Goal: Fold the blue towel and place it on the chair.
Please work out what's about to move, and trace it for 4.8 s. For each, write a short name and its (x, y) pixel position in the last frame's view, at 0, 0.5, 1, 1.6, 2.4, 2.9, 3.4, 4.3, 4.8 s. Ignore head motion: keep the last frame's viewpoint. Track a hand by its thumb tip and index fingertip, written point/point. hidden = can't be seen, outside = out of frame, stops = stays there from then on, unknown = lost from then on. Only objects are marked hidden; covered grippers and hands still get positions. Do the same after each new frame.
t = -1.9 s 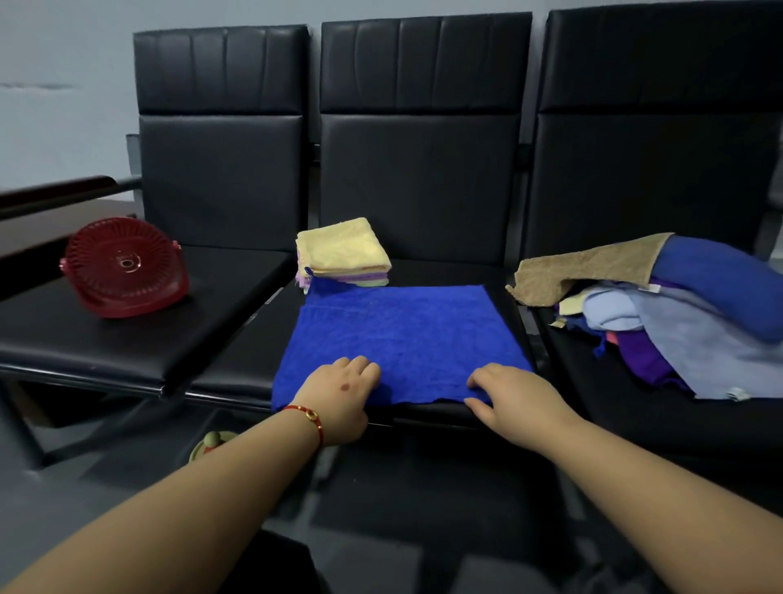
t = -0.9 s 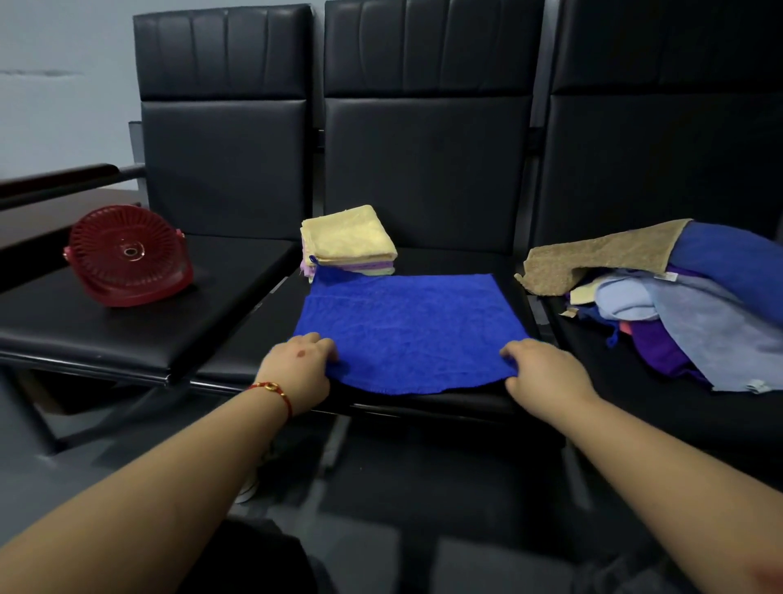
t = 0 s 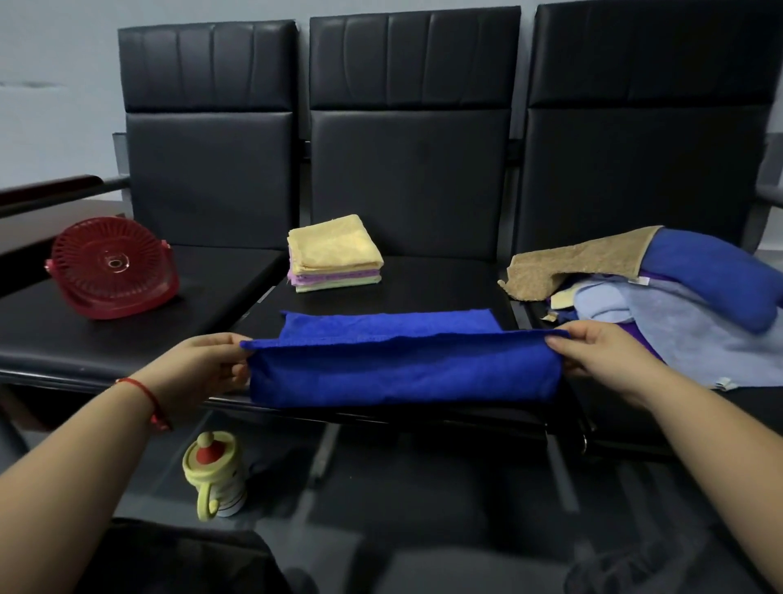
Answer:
bright blue towel: (401, 363) (392, 340) (395, 349) (396, 345) (401, 335) (401, 335) (401, 335) (388, 359) (361, 346)
left hand: (251, 353)/(257, 353) (271, 314)/(281, 318) (309, 319)/(306, 322) (308, 314)/(292, 323) (373, 296)/(363, 268) (344, 350)/(309, 328) (342, 332)/(301, 313) (303, 380)/(291, 386) (281, 351)/(283, 369)
right hand: (547, 343)/(539, 344) (497, 290)/(500, 307) (476, 303)/(479, 307) (491, 298)/(495, 301) (376, 341)/(386, 319) (466, 347)/(490, 325) (494, 359)/(524, 338) (450, 283)/(445, 284) (282, 355)/(277, 359)

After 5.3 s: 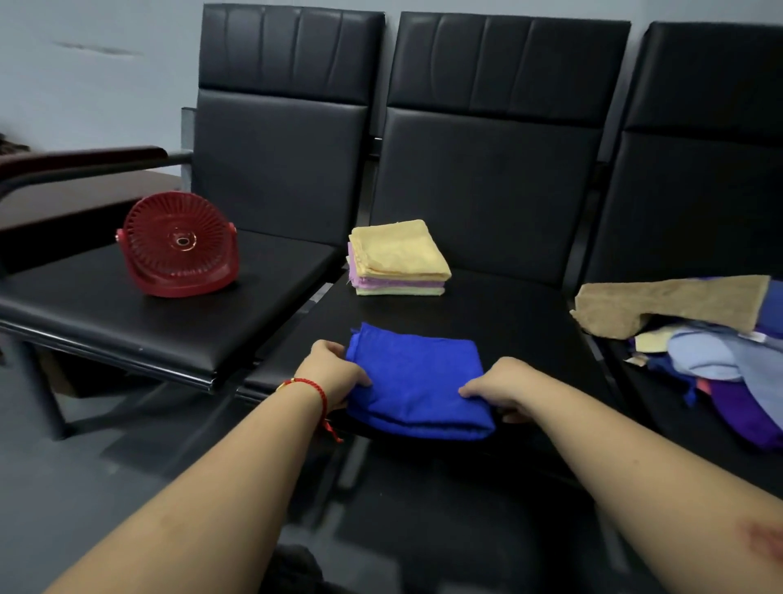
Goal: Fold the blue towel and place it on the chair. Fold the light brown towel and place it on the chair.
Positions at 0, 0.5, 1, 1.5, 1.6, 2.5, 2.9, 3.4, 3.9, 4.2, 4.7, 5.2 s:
bright blue towel: (418, 382) (427, 375) (412, 277) (397, 253) (398, 252) (399, 245) stops
light brown towel: (670, 303) (670, 303) (670, 303) (670, 303) (670, 303) (670, 303) (670, 303) (666, 300) (662, 291) (551, 333) (504, 352) (535, 430)
left hand: (372, 379)/(350, 352) (391, 382)/(395, 351) (379, 284)/(371, 248) (376, 259)/(364, 239) (371, 259)/(358, 240) (695, 338)/(658, 319) (719, 341)/(710, 334) (731, 327)/(742, 326) (702, 243)/(708, 213) (561, 271)/(564, 275) (415, 321)/(419, 324) (408, 289)/(426, 298)
right hand: (461, 389)/(483, 396) (486, 372)/(461, 350) (454, 283)/(454, 253) (426, 258)/(437, 238) (429, 258)/(442, 239) (780, 357)/(781, 332) outside (755, 309)/(746, 314) (721, 247)/(718, 251) (626, 339)/(616, 329) (607, 387)/(616, 394) (665, 348)/(642, 352)

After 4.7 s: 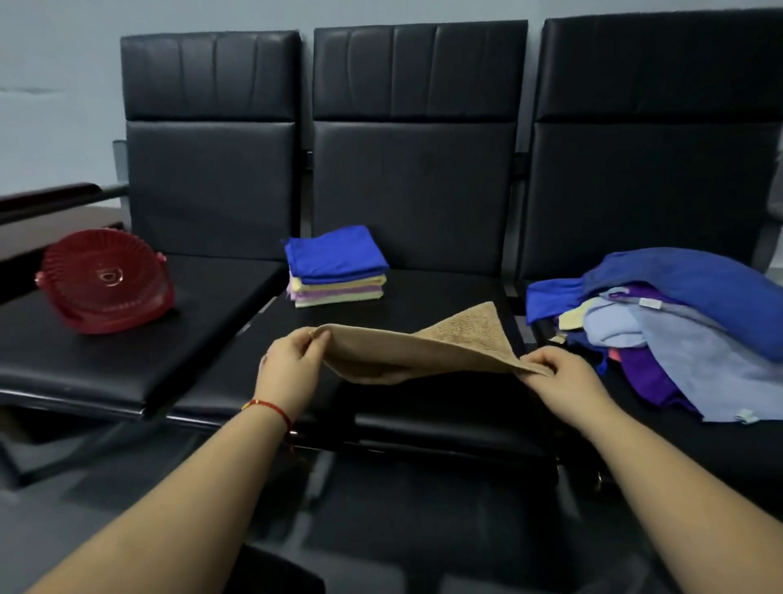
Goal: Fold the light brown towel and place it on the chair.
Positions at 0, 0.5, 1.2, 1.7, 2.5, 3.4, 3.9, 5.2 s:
light brown towel: (422, 348) (439, 412) (423, 437) (427, 371) (426, 384) (423, 386) (423, 386) (395, 403)
left hand: (324, 330)/(332, 332) (300, 302)/(322, 308) (317, 355)/(333, 365) (328, 321)/(348, 313) (323, 383)/(335, 360) (416, 367)/(413, 346) (380, 366)/(353, 344) (350, 385)/(346, 396)
right hand: (512, 368)/(519, 374) (535, 327)/(518, 334) (543, 383)/(513, 414) (519, 311)/(514, 334) (513, 400)/(497, 378) (452, 363)/(442, 349) (439, 374)/(457, 347) (388, 359)/(392, 330)

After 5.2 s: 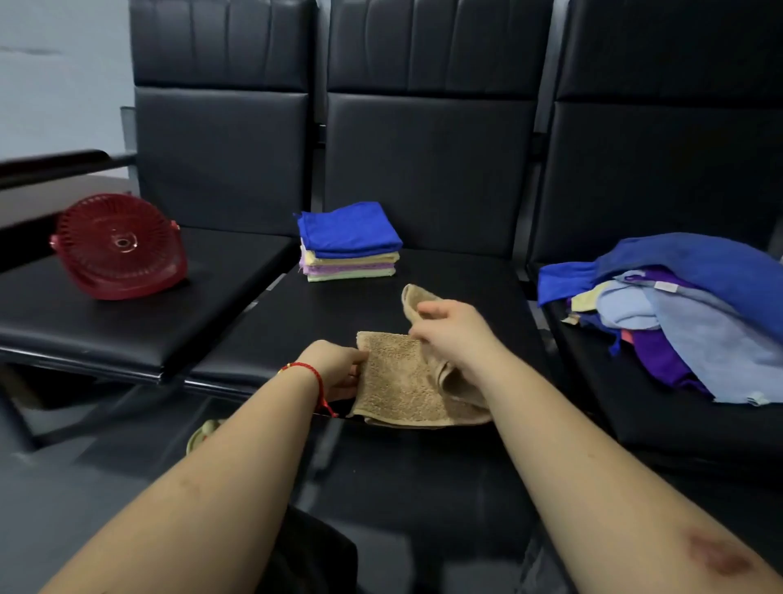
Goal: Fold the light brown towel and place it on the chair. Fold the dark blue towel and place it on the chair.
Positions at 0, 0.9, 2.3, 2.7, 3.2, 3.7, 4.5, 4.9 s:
light brown towel: (414, 374) (397, 380) (412, 367) (400, 351) (361, 243) (351, 234) (349, 225) (349, 225)
left hand: (369, 356)/(365, 365) (372, 339)/(359, 323) (376, 354)/(357, 375) (361, 362)/(375, 330) (330, 249)/(334, 218) (327, 242)/(327, 226) (624, 277)/(621, 258) (692, 293)/(687, 276)
right hand: (409, 329)/(413, 302) (407, 344)/(412, 320) (447, 362)/(462, 364) (436, 361)/(423, 341) (402, 251)/(386, 220) (376, 234)/(377, 211) (662, 276)/(649, 256) (749, 305)/(748, 282)

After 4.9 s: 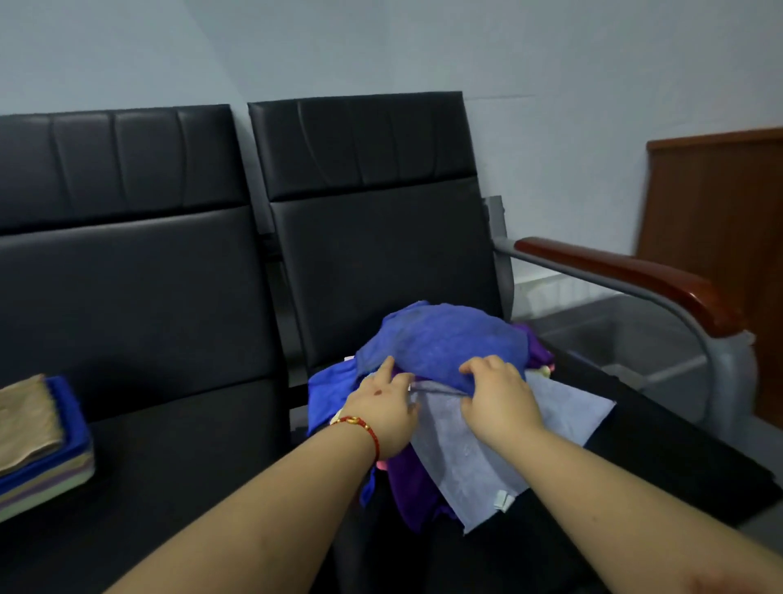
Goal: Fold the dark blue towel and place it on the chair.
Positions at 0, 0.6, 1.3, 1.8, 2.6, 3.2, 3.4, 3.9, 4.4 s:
dark blue towel: (447, 343) (445, 330) (299, 366) outside outside outside outside outside outside
left hand: (415, 395)/(413, 370) (419, 346)/(425, 342) (167, 250)/(185, 247) outside outside outside outside outside outside
right hand: (467, 388)/(461, 359) (507, 352)/(488, 343) (404, 219)/(358, 222) (176, 330)/(141, 353) (220, 593)/outside (265, 570)/outside (249, 580)/(253, 571) (221, 490)/(212, 513) outside

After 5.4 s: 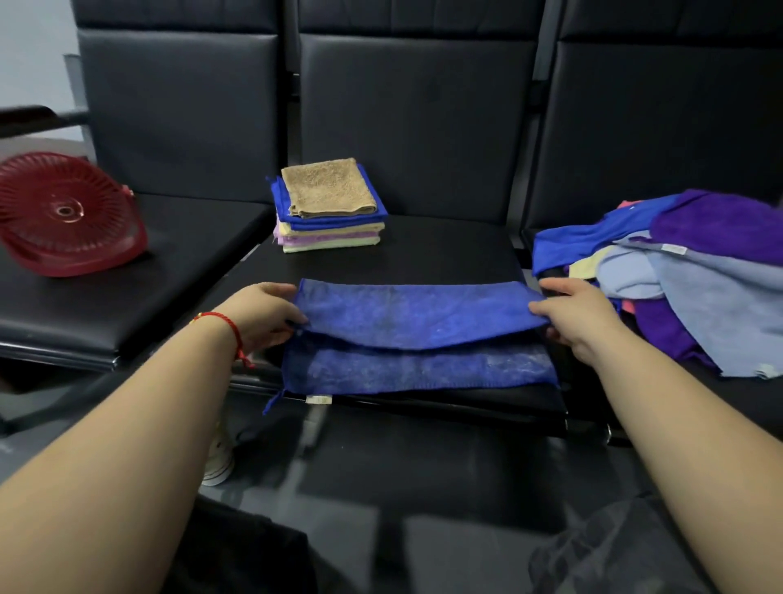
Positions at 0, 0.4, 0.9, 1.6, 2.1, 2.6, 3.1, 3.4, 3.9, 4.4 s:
dark blue towel: (418, 333) (420, 345) (416, 347) (409, 347) (417, 347) (373, 340) (355, 345) (354, 345) (376, 343) (355, 215)
left hand: (304, 320)/(304, 291) (295, 338)/(314, 324) (274, 323)/(275, 326) (344, 318)/(310, 298) (311, 354)/(287, 365) (303, 333)/(298, 344) (293, 321)/(297, 341) (290, 333)/(281, 307) (319, 344)/(330, 308) (309, 211)/(306, 173)
right hand: (530, 308)/(536, 283) (541, 324)/(536, 302) (527, 323)/(535, 296) (469, 325)/(493, 297) (521, 342)/(537, 343) (418, 262)/(424, 266) (282, 321)/(282, 337) (380, 332)/(416, 306) (424, 321)/(394, 307) (395, 204)/(391, 172)

